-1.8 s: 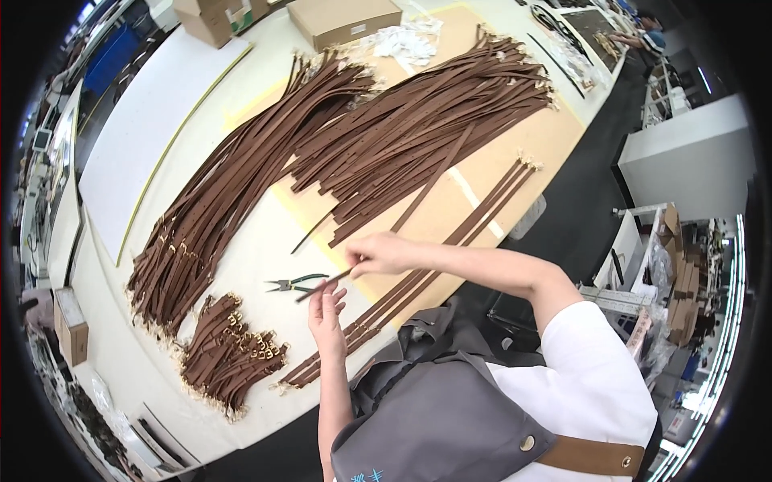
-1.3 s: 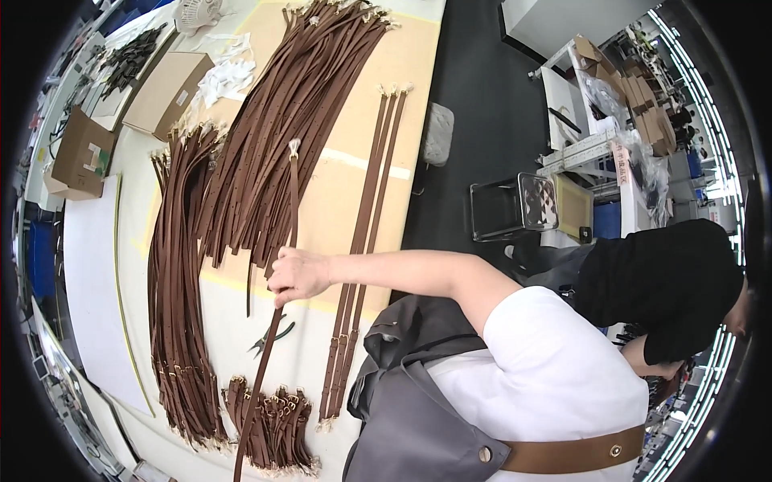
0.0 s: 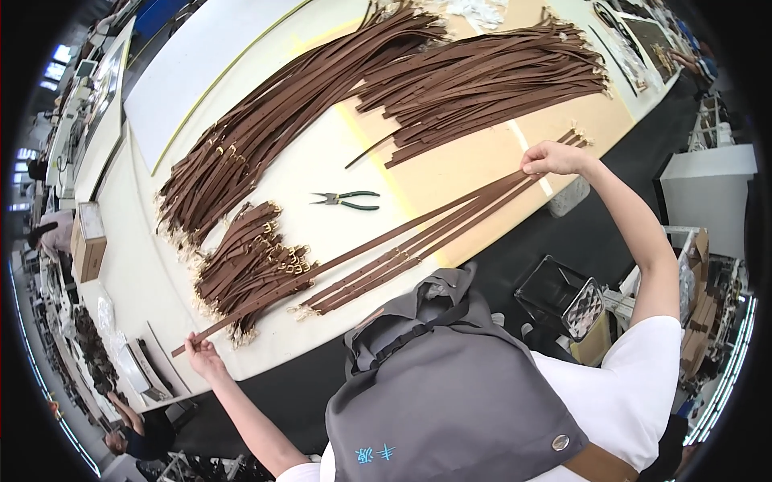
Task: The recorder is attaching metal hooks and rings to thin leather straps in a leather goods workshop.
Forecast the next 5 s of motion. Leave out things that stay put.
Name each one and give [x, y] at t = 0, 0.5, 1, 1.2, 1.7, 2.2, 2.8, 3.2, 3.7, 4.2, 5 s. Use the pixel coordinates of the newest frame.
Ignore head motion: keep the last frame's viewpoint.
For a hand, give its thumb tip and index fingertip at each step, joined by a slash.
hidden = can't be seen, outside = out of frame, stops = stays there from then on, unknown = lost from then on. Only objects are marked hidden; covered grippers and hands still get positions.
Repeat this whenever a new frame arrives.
long brown leather strap with hook: [380, 240] [411, 222] [439, 243] [436, 242] [442, 240] [421, 279] [405, 289] [388, 302] [360, 257] [436, 227] [495, 189]
short brown strap with gold buckle: hidden hidden hidden [277, 297] [182, 338] [282, 340] [274, 346] [298, 336] [327, 298] [378, 275] [439, 224]
left hand: [184, 339]/[190, 333] [297, 298]/[305, 291] [325, 298]/[324, 299] [308, 281]/[307, 276] [149, 300]/[144, 290] [277, 325]/[255, 310] [281, 347]/[263, 322] [311, 336]/[291, 316] [354, 289]/[339, 276] [402, 273]/[387, 257] [463, 225]/[454, 204]
right hand: [525, 170]/[525, 174] [542, 122]/[547, 117] [341, 288]/[344, 286] [343, 289]/[347, 285] [351, 247]/[354, 246] [310, 290]/[319, 295] [313, 299]/[322, 309] [304, 322]/[306, 317] [366, 219]/[320, 234] [415, 243]/[397, 232] [505, 184]/[484, 170]

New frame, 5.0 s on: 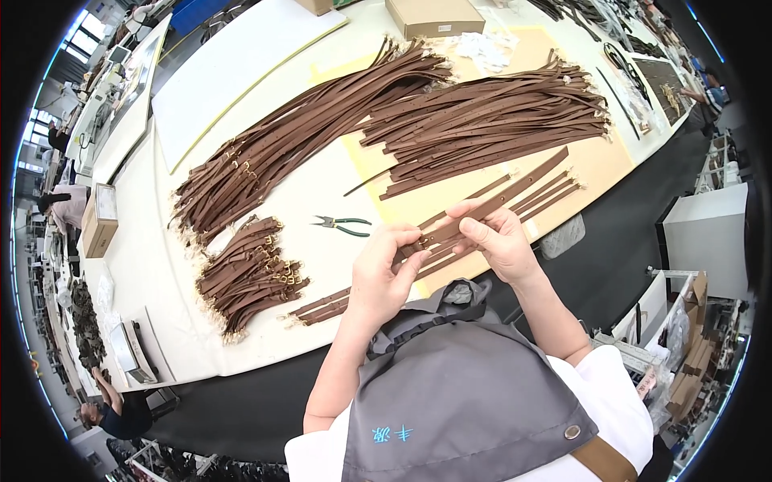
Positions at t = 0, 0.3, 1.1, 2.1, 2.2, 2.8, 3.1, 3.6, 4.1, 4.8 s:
long brown leather strap with hook: [456, 227] [450, 230] [431, 214] [387, 257] [391, 262] [391, 261] [393, 261] [382, 258] [380, 254] [379, 261]
short brown strap with gold buckle: [404, 252] [406, 255] [342, 234] [344, 272] [346, 276] [362, 298] [366, 308] [365, 307] [368, 311] [366, 323]
left hand: [426, 255]/[418, 237] [428, 254]/[421, 239] [358, 225]/[356, 215] [346, 279]/[339, 259] [323, 284]/[329, 258] [386, 301]/[380, 278] [383, 311]/[383, 293] [376, 308]/[377, 285] [378, 313]/[381, 293] [378, 321]/[382, 304]
right hand: [464, 223]/[448, 210] [464, 225]/[449, 211] [363, 227]/[354, 218] [277, 341]/[290, 325] [271, 333]/[287, 321] [412, 275]/[431, 278] [409, 292]/[424, 289] [406, 292]/[416, 294] [401, 306]/[410, 302] [400, 316]/[409, 311]

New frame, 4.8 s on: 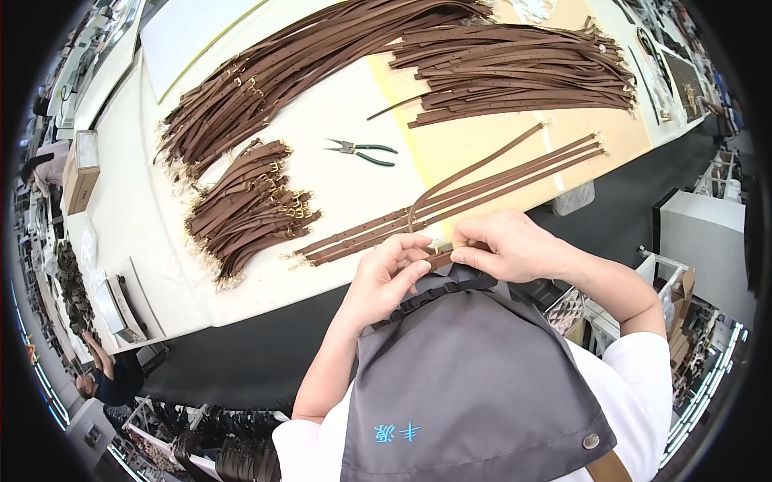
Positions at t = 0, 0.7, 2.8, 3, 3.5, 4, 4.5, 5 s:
long brown leather strap with hook: [432, 192] [432, 194] [513, 174] [479, 186] [471, 202] [498, 197] [479, 186] [485, 193]
short brown strap with gold buckle: [410, 266] [391, 271] [407, 219] [381, 228] [342, 249] [332, 250] [322, 225] [338, 200]
left hand: [426, 264]/[429, 243] [421, 273]/[398, 261] [377, 249]/[365, 256] [364, 248]/[352, 254] [341, 249]/[329, 254] [348, 245]/[335, 245] [336, 224]/[322, 219] [357, 222]/[349, 220]
right hand: [457, 259]/[465, 253] [430, 262]/[440, 256] [591, 119]/[595, 121] [453, 167]/[446, 162] [365, 244]/[360, 236] [372, 230]/[375, 229] [365, 220]/[371, 218] [365, 191]/[371, 204]

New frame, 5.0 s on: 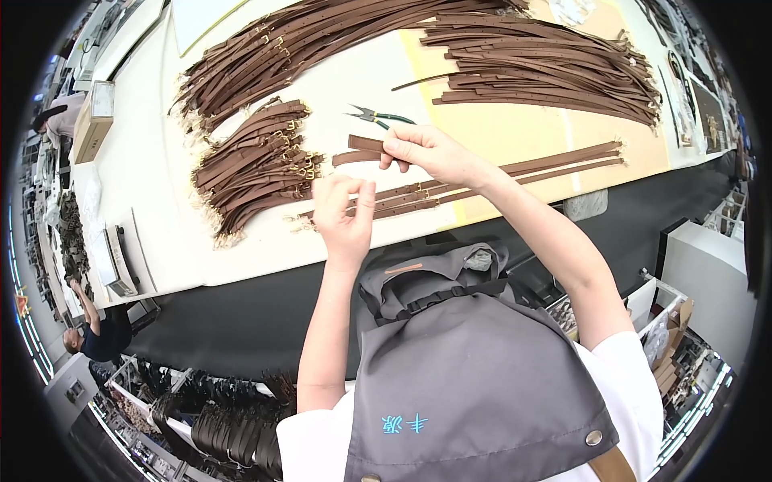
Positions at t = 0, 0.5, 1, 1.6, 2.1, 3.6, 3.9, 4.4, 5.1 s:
long brown leather strap with hook: [507, 170] [519, 181] [502, 179] [465, 168] [399, 157] [377, 169] [381, 171] [361, 203] [446, 184]
short brown strap with gold buckle: [353, 157] [355, 203] [382, 202] [381, 213] [361, 234] [349, 244] [353, 231] [339, 205] [298, 209]
left hand: [370, 183]/[362, 180] [382, 198]/[384, 176] [401, 198]/[400, 178] [385, 208]/[395, 186] [345, 216]/[366, 191] [327, 226]/[344, 205] [331, 216]/[346, 193] [321, 193]/[332, 169] [293, 204]/[295, 181]
right hand: [383, 150]/[387, 166] [417, 153]/[417, 169] [403, 198]/[408, 204] [414, 204]/[423, 211] [372, 227]/[381, 227] [348, 233]/[340, 217] [351, 229]/[352, 223] [269, 197]/[270, 184] [358, 184]/[377, 199]

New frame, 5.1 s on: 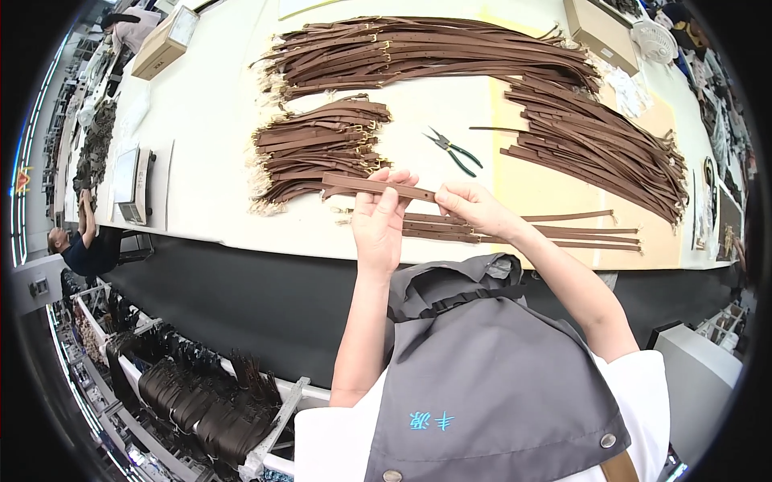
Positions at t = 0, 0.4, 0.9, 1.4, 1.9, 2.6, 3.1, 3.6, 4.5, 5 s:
long brown leather strap with hook: [513, 219] [514, 219] [507, 226] [536, 234] [525, 241] [505, 245] [520, 240] [509, 239] [522, 228] [522, 228]
short brown strap with gold buckle: [380, 196] [389, 202] [358, 212] [408, 220] [414, 227] [408, 227] [398, 226] [398, 217] stops
long brown leather strap with hook: hidden hidden hidden hidden hidden hidden hidden [577, 189] [583, 191] [559, 218]
left hand: [377, 190]/[386, 171] [394, 195]/[395, 182] [309, 203]/[310, 190] [370, 214]/[370, 212] [372, 226]/[369, 235] [373, 220]/[369, 226] [374, 218]/[368, 227] [381, 219]/[377, 225] [415, 220]/[414, 214] [488, 209]/[492, 199]
right hand: [437, 196]/[445, 215] [442, 207]/[453, 219] [506, 221]/[507, 221] [649, 238]/[653, 243] [590, 154]/[593, 149] [617, 196]/[624, 195] [633, 235]/[632, 236] [642, 244]/[642, 243] [565, 178]/[568, 173] [534, 212]/[536, 208]

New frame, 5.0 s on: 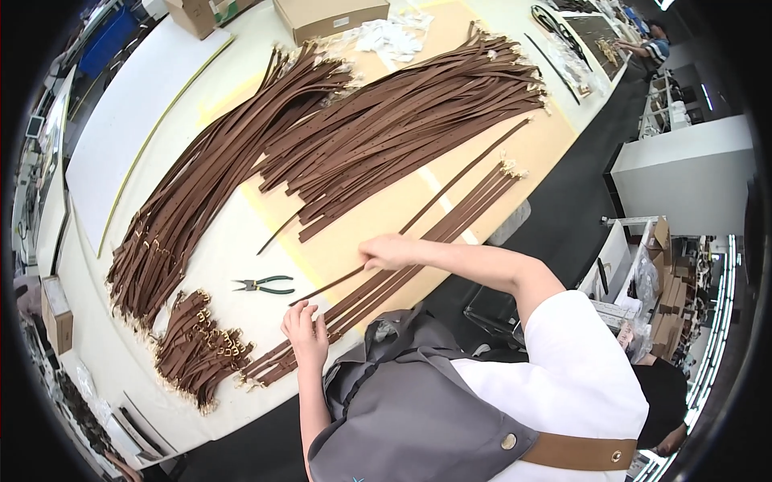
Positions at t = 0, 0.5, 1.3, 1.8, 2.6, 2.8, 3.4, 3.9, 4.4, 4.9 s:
long brown leather strap with hook: [416, 218] [391, 242] [383, 275] [384, 277] [374, 324] [366, 310] [376, 278] [374, 278] [340, 287] [346, 311]
short brown strap with gold buckle: hidden hidden [215, 380] [193, 398] [251, 418] [266, 402] [318, 367] [313, 371] [288, 374] [269, 409]
left hand: [319, 318]/[313, 309] [300, 342]/[296, 337] [241, 371]/[234, 367] [202, 386]/[192, 381] [268, 418]/[249, 406] [281, 399]/[266, 384] [337, 366]/[323, 354] [334, 368]/[319, 358] [308, 375]/[296, 367] [285, 407]/[274, 400]
right hand: [369, 268]/[368, 260] [340, 308]/[337, 298] [309, 361]/[315, 355] [295, 360]/[301, 354] [250, 421]/[242, 409] [254, 412]/[239, 400] [366, 338]/[345, 330] [389, 325]/[360, 325] [297, 419]/[278, 388] [277, 400]/[289, 396]

